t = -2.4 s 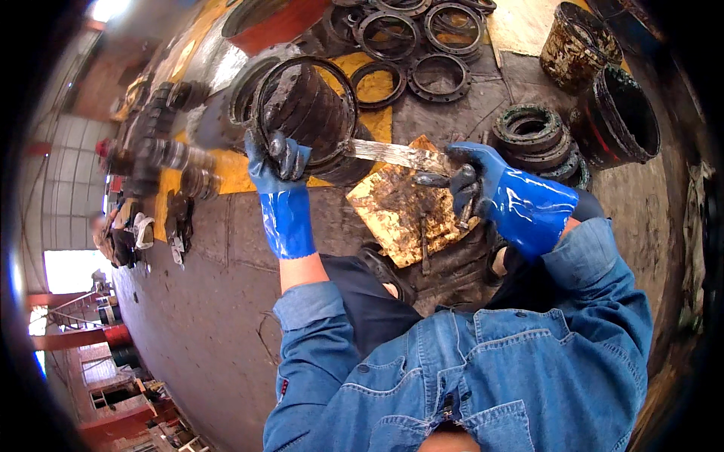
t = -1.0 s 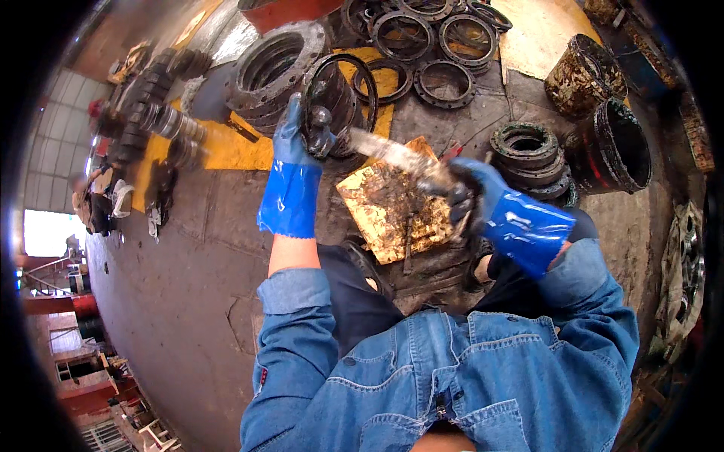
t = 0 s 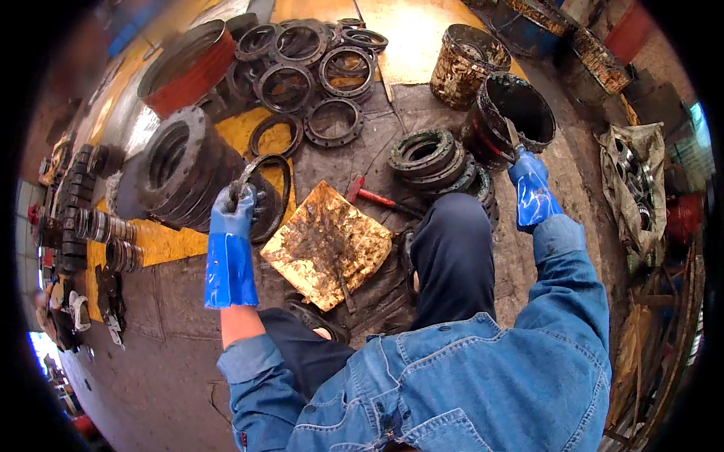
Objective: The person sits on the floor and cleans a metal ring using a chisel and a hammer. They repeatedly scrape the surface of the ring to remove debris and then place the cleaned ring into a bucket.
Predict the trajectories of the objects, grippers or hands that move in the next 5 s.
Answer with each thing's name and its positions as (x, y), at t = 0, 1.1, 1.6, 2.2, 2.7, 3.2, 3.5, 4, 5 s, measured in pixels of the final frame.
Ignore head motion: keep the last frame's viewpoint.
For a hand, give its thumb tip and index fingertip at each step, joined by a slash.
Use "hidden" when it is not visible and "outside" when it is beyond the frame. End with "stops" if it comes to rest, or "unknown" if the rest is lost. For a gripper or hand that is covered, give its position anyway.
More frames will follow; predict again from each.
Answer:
thin metal ring: (265, 199) (286, 169) (277, 160) (258, 164) (250, 159) (237, 155) (214, 154) (200, 164) (197, 164)
flat metal scraper with crossbar handle: (516, 140) (291, 161) (297, 159) (308, 182) (300, 189) (324, 175) (302, 198) (287, 175) (243, 121)
left hand: (250, 186)/(250, 182) (267, 183)/(273, 182) (296, 189)/(288, 183) (237, 189)/(237, 182) (231, 187)/(231, 179) (219, 188)/(219, 179) (210, 183)/(207, 174) (195, 189)/(194, 182) (178, 192)/(176, 183)
right hand: (512, 163)/(522, 149) (354, 189)/(336, 148) (331, 177)/(323, 160) (371, 194)/(349, 155) (354, 199)/(335, 169) (354, 178)/(353, 178) (326, 219)/(311, 198) (327, 211)/(300, 175) (298, 119)/(261, 117)

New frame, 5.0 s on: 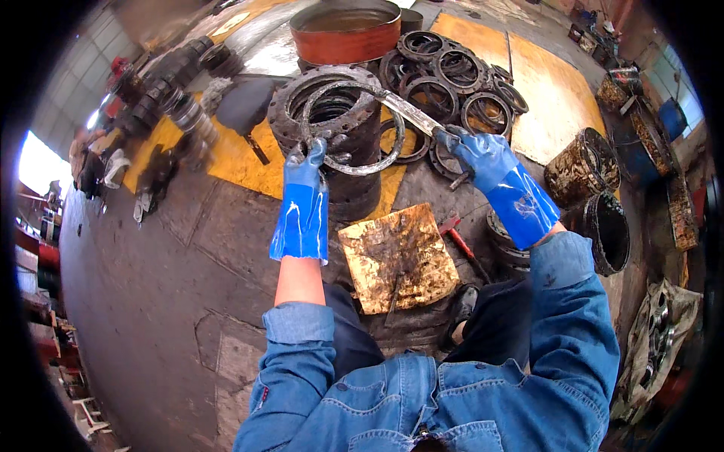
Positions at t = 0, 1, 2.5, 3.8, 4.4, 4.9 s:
thin metal ring: (353, 128) (390, 133) (411, 147) (422, 157) (423, 175) (415, 179)
flat metal scraper with crossbar handle: (423, 122) (412, 188) (479, 141) (600, 273) (483, 164) (461, 209)
left hand: (321, 139)/(320, 130) (367, 148)/(367, 137) (389, 164)/(389, 154) (398, 162)/(399, 156) (402, 175)/(403, 171) (397, 173)/(402, 163)
right hand: (469, 152)/(442, 130) (459, 233)/(439, 205) (498, 171)/(493, 151) (607, 294)/(602, 288) (503, 181)/(499, 160) (484, 223)/(475, 222)

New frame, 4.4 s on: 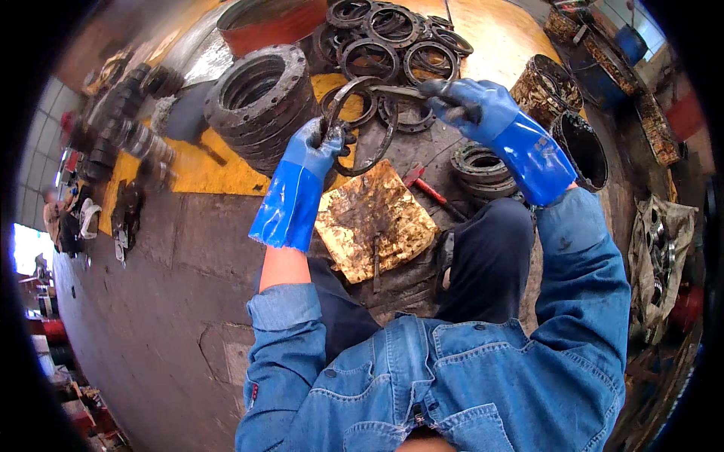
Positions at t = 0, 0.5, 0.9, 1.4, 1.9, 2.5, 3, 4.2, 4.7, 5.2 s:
thin metal ring: (362, 125) (355, 131) (354, 120) (338, 114) (363, 142) (355, 147) (372, 128) hidden hidden hidden
flat metal scraper with crossbar handle: (416, 96) (413, 151) (385, 180) (388, 177) (590, 149) (574, 186) (446, 147) (512, 47) (428, 104) (351, 167)
left hand: (339, 130)/(341, 127) (334, 129)/(337, 119) (336, 120)/(337, 114) (320, 116)/(320, 112) (354, 134)/(356, 128) (347, 139)/(347, 138) (357, 128)/(357, 123) (364, 135)/(364, 128) (344, 148)/(364, 155) (335, 167)/(350, 174)
right hand: (443, 107)/(433, 88) (439, 159)/(431, 161) (418, 187)/(404, 187) (439, 182)/(416, 190) (593, 155)/(598, 156) (574, 207)/(576, 196) (496, 151)/(476, 152) (524, 65)/(515, 64) (362, 180)/(364, 167) (487, 172)/(491, 159)

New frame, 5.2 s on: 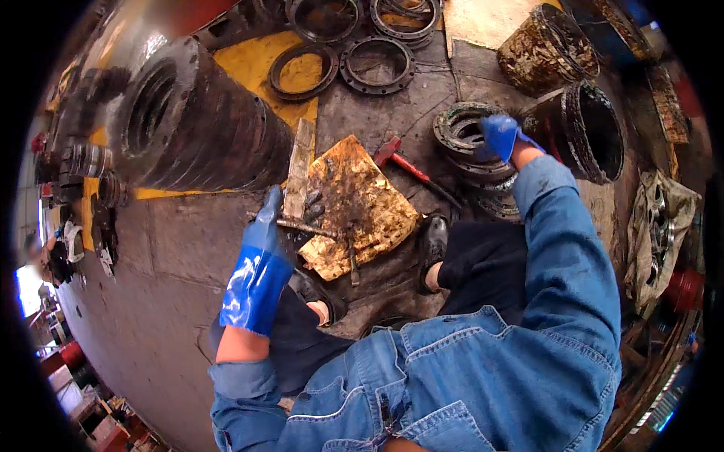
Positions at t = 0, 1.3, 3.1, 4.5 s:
flat metal scraper with crossbar handle: (297, 179) (294, 193) (299, 162) (338, 253)
thick greasy metal flange ring: (471, 128) (458, 124) (308, 183) (299, 216)
left hand: (275, 187)/(300, 184) (278, 205)/(291, 207) (271, 186)/(289, 188) (278, 196)/(279, 187)
right hand: (481, 149)/(486, 131) (458, 145)/(465, 131) (290, 208)/(293, 190) (345, 273)/(349, 268)

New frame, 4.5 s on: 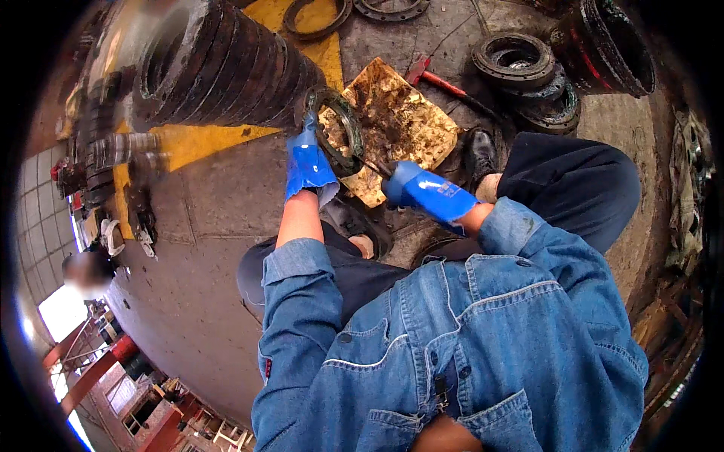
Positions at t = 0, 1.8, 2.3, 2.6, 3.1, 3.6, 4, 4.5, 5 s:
flat metal scraper with crossbar handle: (379, 171) (361, 89) outside (638, 102) (648, 69) (395, 116) (375, 103) (362, 86) (356, 109)
left hand: (309, 116)/(310, 111) (302, 121)/(308, 116) (303, 123)/(310, 119) (313, 121)/(313, 119) (324, 119)/(317, 118) (309, 124)/(307, 121) (305, 128)/(300, 125) (301, 124)/(304, 120) (293, 121)/(298, 122)
right hand: (388, 191)/(392, 187) (385, 118)/(373, 98) (612, 16)/(602, 6) (650, 121)/(642, 107) (667, 111)/(652, 97) (423, 109)/(413, 105) (404, 80)/(399, 78) (384, 82)/(388, 91) (367, 110)/(376, 108)

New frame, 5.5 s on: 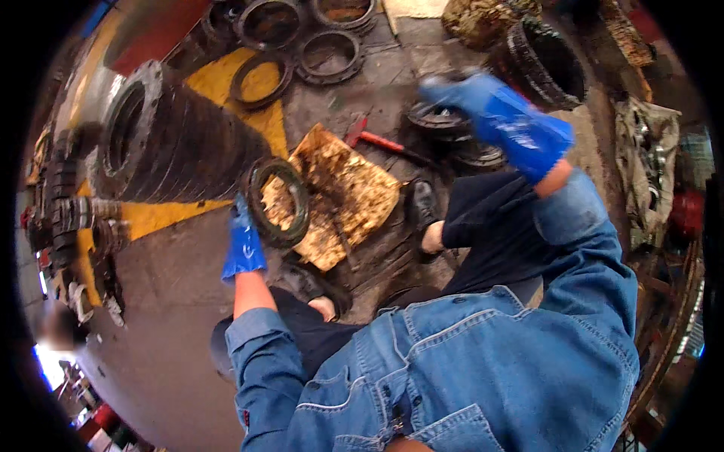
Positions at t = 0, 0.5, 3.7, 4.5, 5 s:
flat metal scraper with crossbar handle: (413, 90) (577, 84) (450, 77) (490, 84) (335, 197)
thick greasy metal flange ring: (276, 201) (295, 194) hidden hidden hidden
right hand: (433, 89)/(436, 96) (556, 80)/(559, 83) (487, 85)/(481, 79) (496, 94)/(500, 92) (347, 207)/(348, 202)

